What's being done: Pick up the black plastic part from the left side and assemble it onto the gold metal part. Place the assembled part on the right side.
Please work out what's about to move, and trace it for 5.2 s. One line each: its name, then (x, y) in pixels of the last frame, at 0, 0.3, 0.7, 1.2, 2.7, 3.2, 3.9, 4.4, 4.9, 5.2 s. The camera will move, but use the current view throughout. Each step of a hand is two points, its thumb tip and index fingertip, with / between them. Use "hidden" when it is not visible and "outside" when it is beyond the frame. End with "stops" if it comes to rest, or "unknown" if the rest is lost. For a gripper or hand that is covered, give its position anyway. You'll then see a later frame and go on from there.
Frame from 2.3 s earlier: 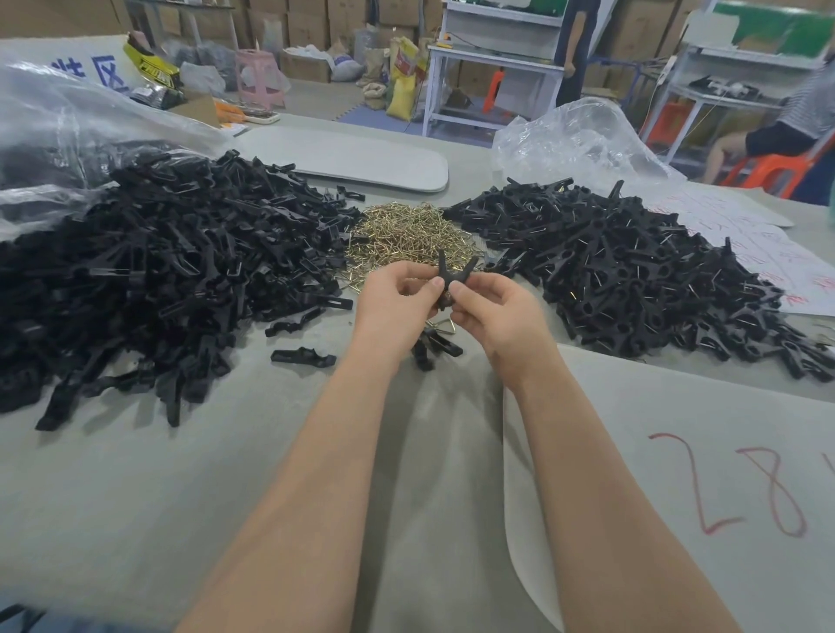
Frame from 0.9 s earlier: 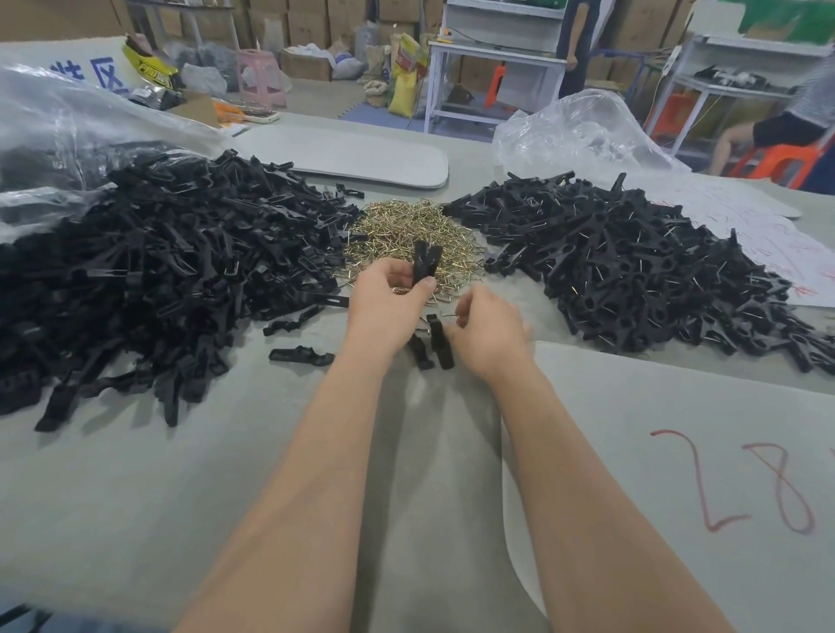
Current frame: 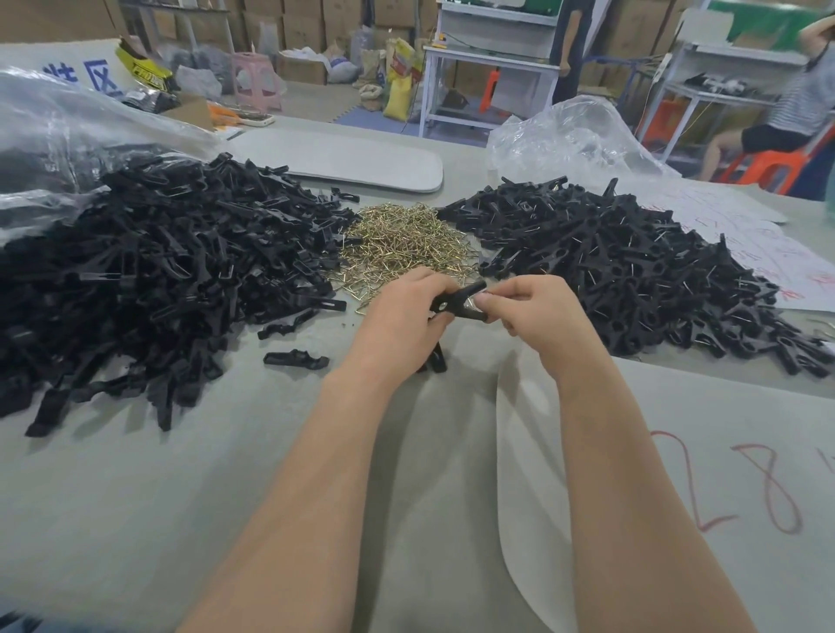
black plastic clip: (458, 300) (466, 299) (479, 292) (461, 285) hidden hidden hidden hidden hidden hidden
black plastic clip half: (417, 360) (417, 360) (417, 360) (417, 360) (432, 303) (428, 280) (433, 281) (439, 278) (351, 225) (380, 240)
black plastic clip half: (437, 358) (437, 358) (437, 358) (437, 358) (473, 261) (447, 279) (444, 276) (449, 284) (354, 224) (381, 240)
left hand: (451, 311)/(463, 290) (464, 313)/(474, 294) (481, 310)/(485, 284) (470, 304)/(473, 279) (439, 300)/(439, 278) (431, 282)/(426, 262) (435, 282)/(452, 264) (437, 268)/(437, 263) (355, 241)/(357, 240) (392, 254)/(390, 257)
right hand: (474, 296)/(474, 300) (476, 281)/(482, 294) (487, 270)/(441, 309) (484, 256)/(443, 299) (471, 272)/(467, 260) (453, 285)/(452, 260) (453, 284)/(446, 267) (454, 274)/(451, 269) (422, 323)/(408, 313) (435, 334)/(444, 331)

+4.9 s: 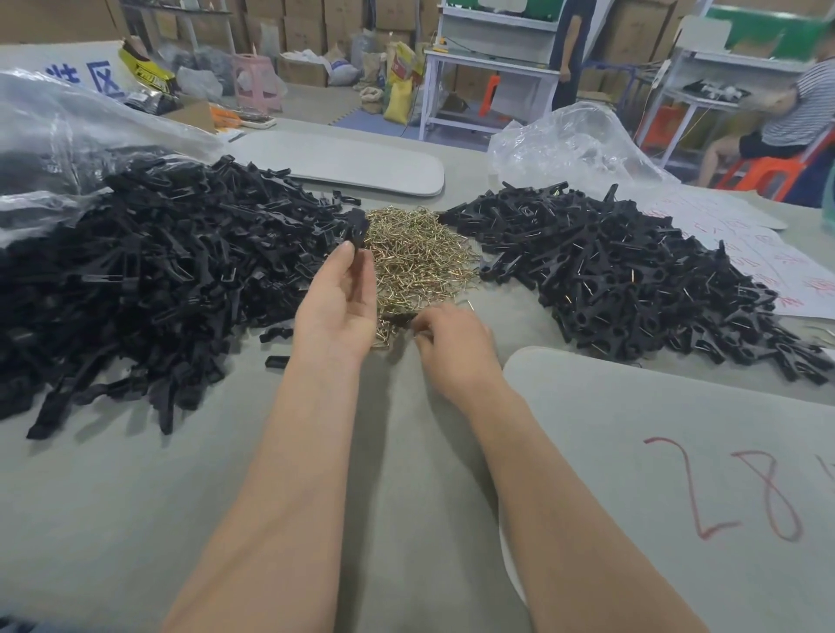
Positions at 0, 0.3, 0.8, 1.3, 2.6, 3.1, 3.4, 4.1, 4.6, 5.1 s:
black plastic clip half: (355, 230) (384, 245) (447, 289) (462, 301) (475, 292) hidden hidden hidden hidden hidden
black plastic clip half: (359, 230) (386, 245) (450, 290) (466, 303) (478, 295) hidden hidden hidden hidden hidden
black plastic clip half: (278, 363) (278, 363) (278, 363) (278, 363) (278, 363) (278, 363) (278, 363) (378, 258) (424, 279) (424, 278)
black plastic clip half: hidden (408, 338) (408, 338) (408, 338) (408, 338) (408, 338) (408, 338) (405, 329) (437, 274) (439, 276)
gold metal spring: hidden hidden (488, 290) (472, 299) hidden hidden hidden hidden hidden hidden
left hand: (358, 245)/(360, 244) (395, 258)/(393, 261) (437, 297)/(439, 280) (453, 308)/(458, 289) (471, 308)/(477, 281) (401, 237)/(397, 213) (331, 198)/(329, 167) (388, 269)/(388, 267) (429, 294)/(427, 288) (430, 291)/(430, 287)
right hand: (423, 327)/(410, 317) (436, 338)/(445, 335) (498, 281)/(495, 277) (472, 293)/(492, 283) (489, 269)/(449, 303) (507, 228)/(580, 197) unknown

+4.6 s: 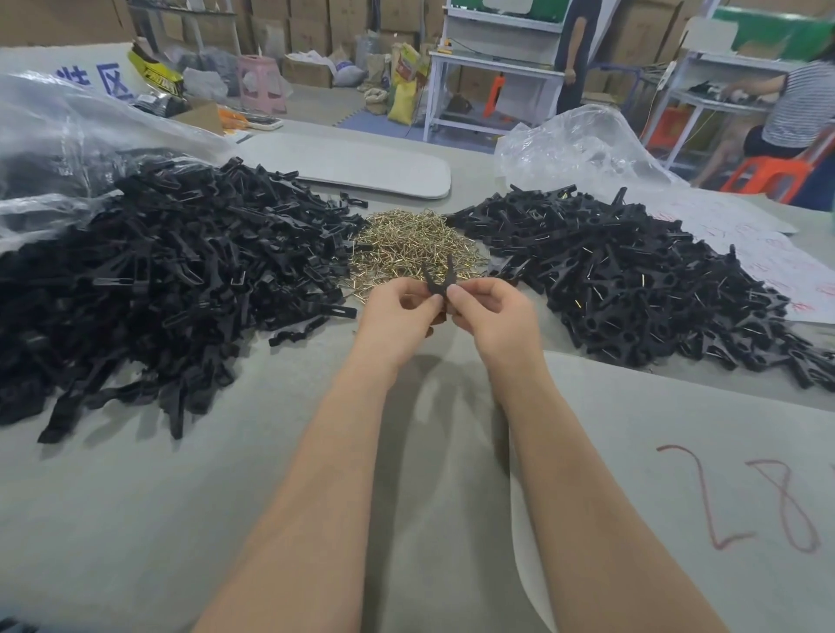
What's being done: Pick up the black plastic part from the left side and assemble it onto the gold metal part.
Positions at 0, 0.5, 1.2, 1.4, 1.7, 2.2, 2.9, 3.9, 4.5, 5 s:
black plastic clip half: (433, 283) (433, 283) (437, 283) (437, 283) (437, 272) (360, 259) (371, 248) (404, 262) (424, 287) (448, 300)
black plastic clip half: (449, 279) (451, 282) (453, 282) (454, 283) (446, 274) (364, 263) (375, 250) (410, 263) (431, 293) (454, 308)
left hand: (438, 298)/(436, 292) (439, 296)/(439, 291) (440, 294)/(438, 289) (438, 295)/(442, 290) (453, 285)/(460, 286) (344, 243)/(371, 260) (381, 255)/(379, 257) (414, 278)/(409, 268) (425, 300)/(424, 282) (440, 314)/(448, 287)
right hand: (449, 290)/(454, 288) (452, 289)/(454, 280) (449, 292)/(453, 280) (447, 293)/(454, 283) (439, 295)/(448, 286) (382, 341)/(385, 313) (432, 321)/(438, 318) (467, 302)/(454, 289) (478, 298)/(467, 281) (476, 293)/(478, 293)

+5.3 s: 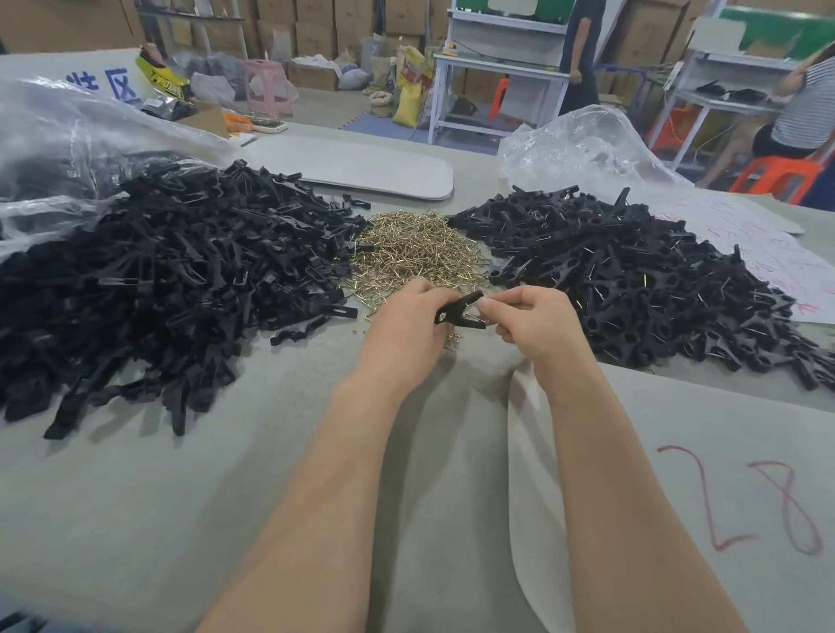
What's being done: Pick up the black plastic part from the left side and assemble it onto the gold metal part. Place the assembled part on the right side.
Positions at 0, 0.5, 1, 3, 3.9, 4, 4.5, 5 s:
black plastic clip half: (458, 309) (462, 315) (483, 305) hidden hidden hidden hidden hidden
black plastic clip half: (462, 317) (466, 323) (488, 312) hidden hidden hidden hidden hidden
black plastic clip half: hidden hidden hidden hidden (445, 308) (450, 309) (463, 307) (446, 282)
left hand: (448, 319)/(460, 291) (456, 327)/(466, 304) (476, 323)/(485, 302) (240, 212)/(236, 192) (402, 347)/(387, 322) (393, 353)/(386, 333) (374, 338)/(379, 337) (426, 287)/(425, 287)
right hand: (479, 299)/(482, 300) (479, 309)/(483, 314) (490, 284)/(459, 313) (283, 283)/(277, 249) (445, 294)/(439, 278) (450, 297)/(440, 289) (459, 305)/(459, 295) (451, 288)/(447, 279)

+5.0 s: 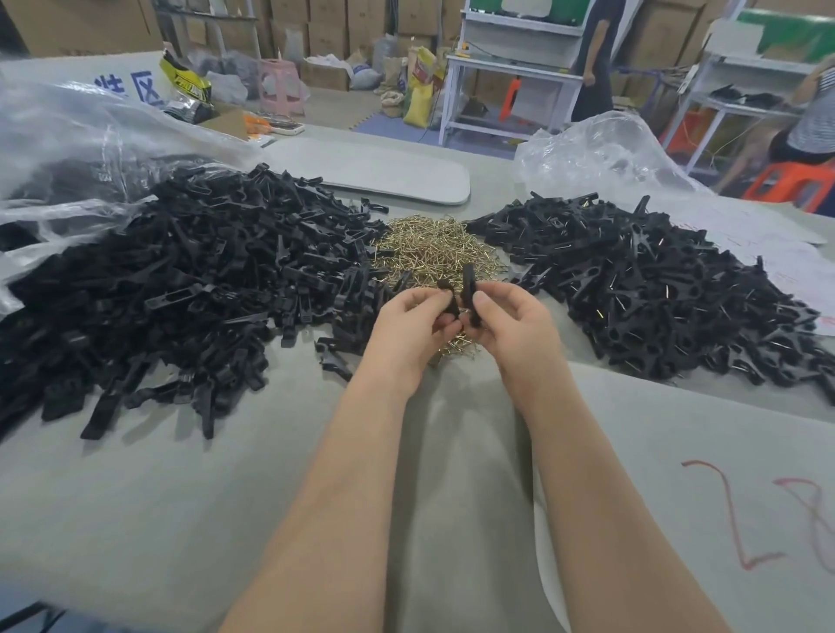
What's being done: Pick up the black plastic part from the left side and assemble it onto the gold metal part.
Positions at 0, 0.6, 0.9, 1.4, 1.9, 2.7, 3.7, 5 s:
black plastic clip half: (470, 291) (465, 288) (474, 283) (488, 284) (476, 283) (458, 292) (467, 294) (419, 269)
black plastic clip half: (447, 298) (454, 291) (452, 292) (402, 290) (396, 286) stops
black plastic clip half: hidden hidden hidden hidden (450, 305) (447, 298) (456, 297) (416, 272)
left hand: (450, 295)/(449, 295) (456, 301)/(456, 287) (462, 293)/(454, 290) (407, 282)/(400, 293) (448, 301)/(445, 295) (446, 301)/(451, 293) (461, 303)/(460, 294) (424, 280)/(426, 279)
right hand: (474, 297)/(471, 289) (472, 297)/(463, 288) (472, 289)/(467, 274) (490, 295)/(490, 291) (482, 295)/(477, 283) (473, 300)/(459, 283) (478, 299)/(470, 291) (462, 311)/(462, 313)

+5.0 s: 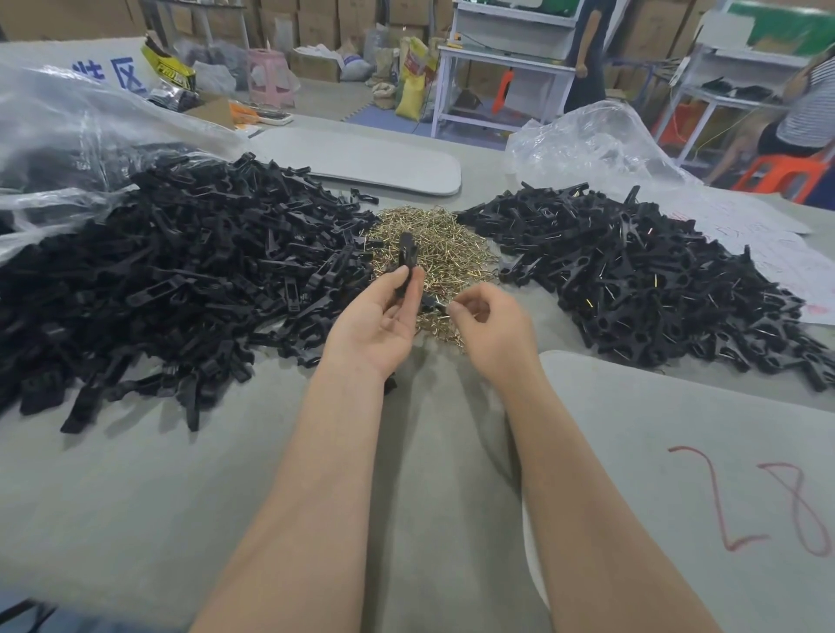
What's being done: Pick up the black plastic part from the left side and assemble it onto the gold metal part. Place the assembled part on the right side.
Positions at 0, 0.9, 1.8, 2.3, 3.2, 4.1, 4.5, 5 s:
black plastic clip half: (407, 258) (428, 268) (429, 270) (432, 276) (465, 305) (497, 306) (490, 287) hidden
black plastic clip half: (404, 261) (426, 271) (426, 270) (425, 274) (463, 304) (494, 303) (488, 284) hidden
gold metal spring: hidden hidden hidden (465, 288) (477, 306) hidden hidden hidden
left hand: (412, 269)/(415, 268) (436, 281)/(424, 279) (436, 289)/(429, 284) (432, 290)/(422, 283) (449, 314)/(457, 294) (493, 320)/(493, 298) (493, 307)/(498, 288) (374, 262)/(370, 240)
right hand: (451, 300)/(452, 303) (475, 295)/(477, 264) (469, 307)/(448, 288) (474, 287)/(467, 283) (484, 288)/(498, 280) (501, 275)/(450, 321) (507, 258)/(449, 311) (515, 280)/(563, 251)

